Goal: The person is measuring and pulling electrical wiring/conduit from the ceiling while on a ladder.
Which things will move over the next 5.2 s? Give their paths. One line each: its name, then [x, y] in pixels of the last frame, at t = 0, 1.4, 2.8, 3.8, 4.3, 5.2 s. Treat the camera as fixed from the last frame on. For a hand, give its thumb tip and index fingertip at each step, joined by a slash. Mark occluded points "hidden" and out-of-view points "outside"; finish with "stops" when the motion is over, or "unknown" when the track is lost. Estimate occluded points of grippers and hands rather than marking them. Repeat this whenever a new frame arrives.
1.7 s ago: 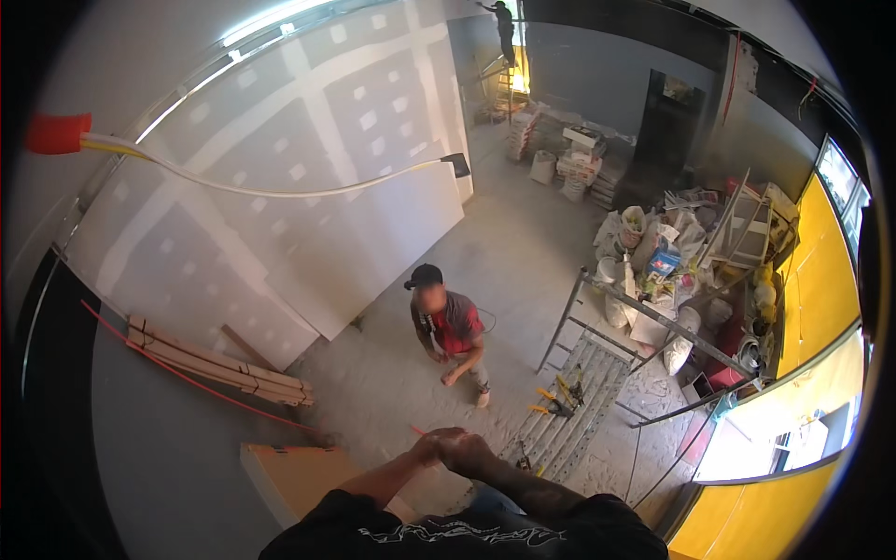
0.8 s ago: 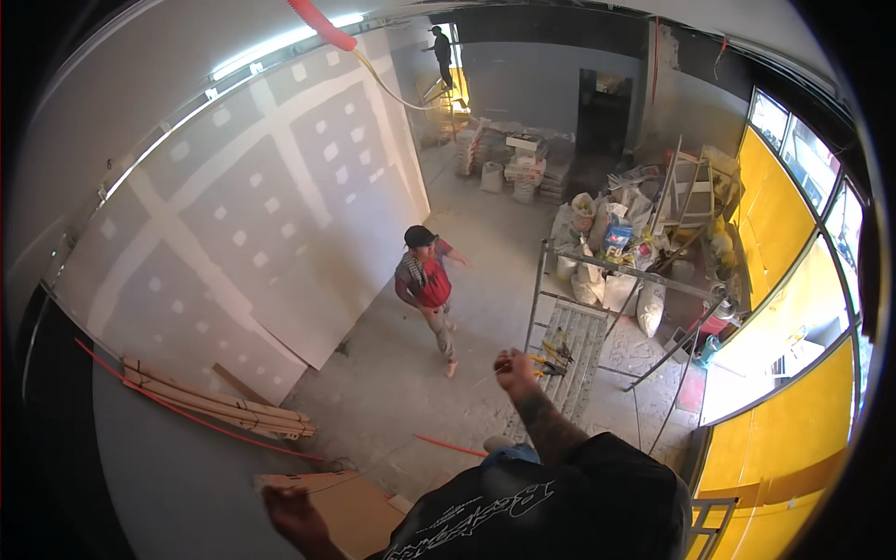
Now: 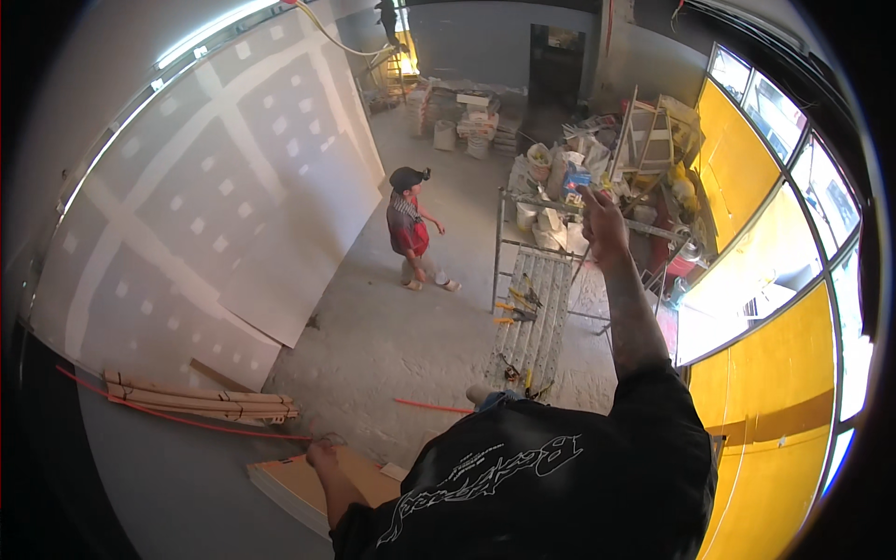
white and yellow electrical cable with black taped end: [339, 43] [324, 134] [340, 157] [285, 176] [273, 182] hidden
short thin metal wire: hidden hidden [476, 200] [496, 288] [518, 278] hidden
left hand: [317, 438]/[315, 435] [374, 168]/[378, 169] [410, 207]/[419, 196] [340, 197]/[344, 200] [326, 202]/[330, 206] [359, 193]/[382, 165]
right hand: [583, 191]/[576, 191] [578, 169]/[576, 162] [540, 191]/[533, 181] [541, 295]/[536, 286] [561, 291]/[559, 285] [560, 271]/[558, 267]

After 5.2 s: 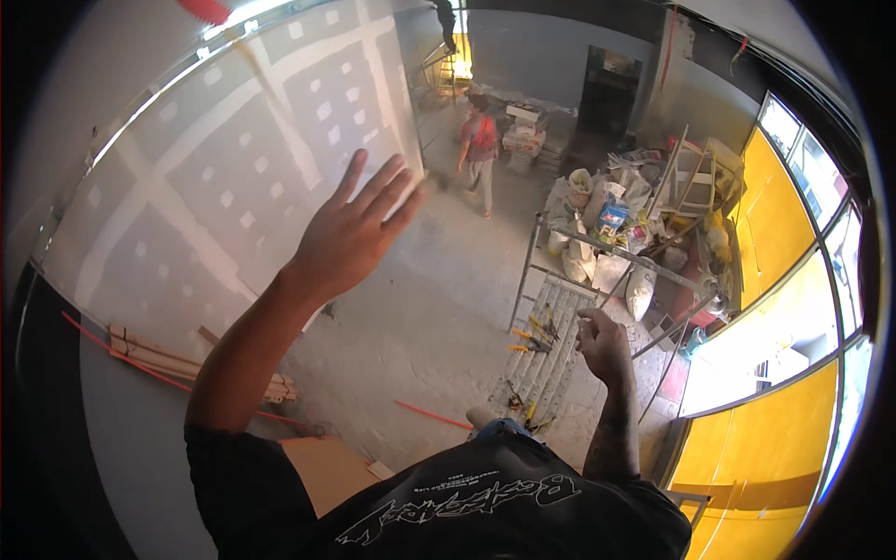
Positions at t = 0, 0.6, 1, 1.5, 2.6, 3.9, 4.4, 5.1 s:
short thin metal wire: hidden hidden hidden hidden hidden [500, 273] [526, 250] hidden
left hand: [383, 220]/[413, 193] [419, 544]/[415, 547] [413, 545]/[415, 548] [168, 303]/[190, 300] [408, 437]/[402, 438] [425, 408]/[417, 409] [478, 360]/[469, 364] [496, 323]/[491, 329]
right hand: [582, 325]/[581, 320] [482, 325]/[480, 322] [443, 360]/[443, 356] [471, 350]/[472, 347] [458, 352]/[459, 349] [505, 301]/[503, 293] [543, 267]/[540, 262] [570, 206]/[568, 200]

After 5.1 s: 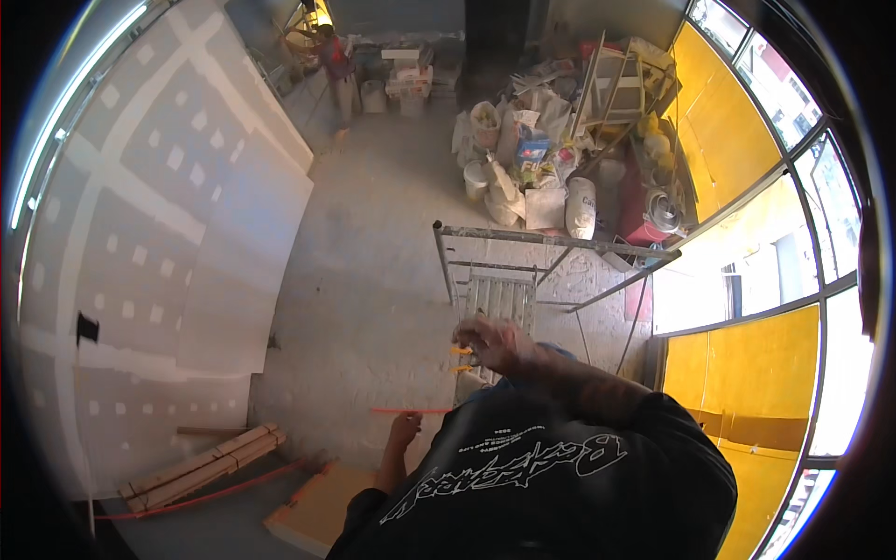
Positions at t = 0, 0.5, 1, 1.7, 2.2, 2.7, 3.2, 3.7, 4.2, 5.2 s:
left hand: [422, 416]/[420, 418] [441, 443]/[440, 445] [421, 323]/[414, 324] [339, 150]/[340, 157] [388, 199]/[374, 205] [456, 360]/[452, 363] [494, 333]/[489, 340] [461, 333]/[460, 342] [469, 333]/[466, 343] [459, 311]/[456, 320]
right hand: [465, 341]/[459, 332] [482, 220]/[480, 215] [551, 156]/[550, 156] [585, 210]/[585, 207] [573, 224]/[574, 223] [563, 228]/[562, 226] [551, 205]/[552, 205] [563, 224]/[563, 224] [558, 216]/[558, 216] [571, 214]/[567, 216]

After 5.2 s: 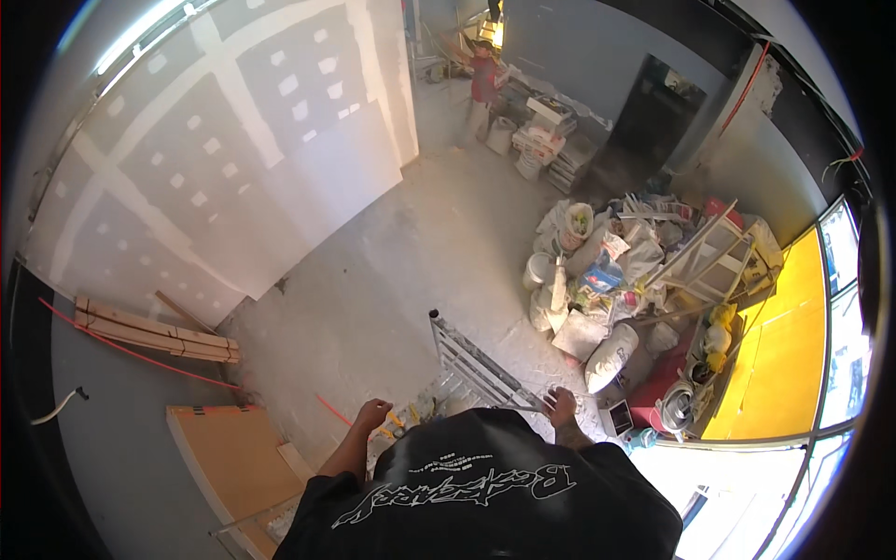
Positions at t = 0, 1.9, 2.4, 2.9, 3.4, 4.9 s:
left hand: [391, 404]/[387, 407] [401, 486]/[397, 497] [394, 520]/[400, 528] [385, 488]/[383, 491] [370, 427]/[368, 424] [406, 412]/[396, 404]
right hand: [560, 390]/[557, 388] [521, 415]/[519, 408] [532, 351]/[537, 345] [478, 359]/[485, 349] [464, 338]/[472, 322] [455, 332]/[466, 321]

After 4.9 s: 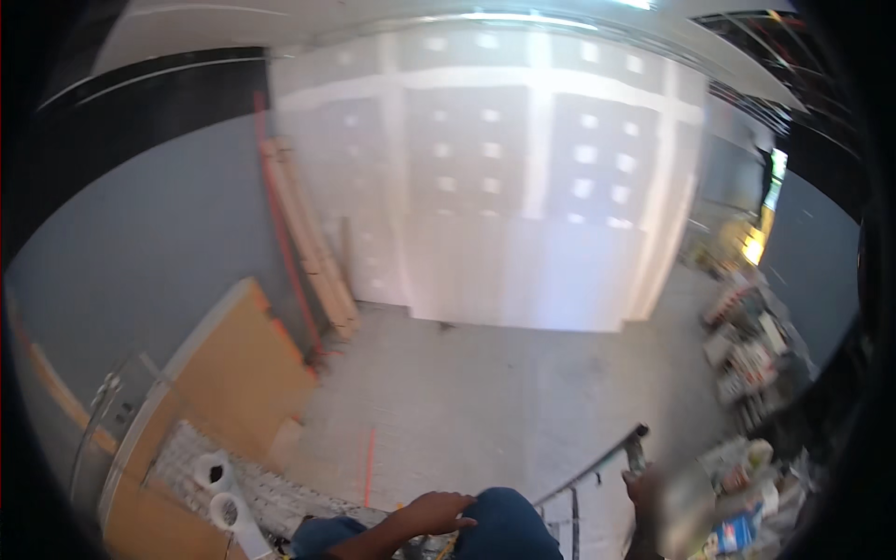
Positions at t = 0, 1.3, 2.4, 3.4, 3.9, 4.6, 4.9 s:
left hand: [474, 523]/[471, 502] [454, 524]/[447, 508] [451, 523]/[440, 502] [463, 525]/[454, 504] stops
right hand: [622, 475]/[643, 470] [619, 433]/[626, 431] [610, 439]/[623, 439] stops

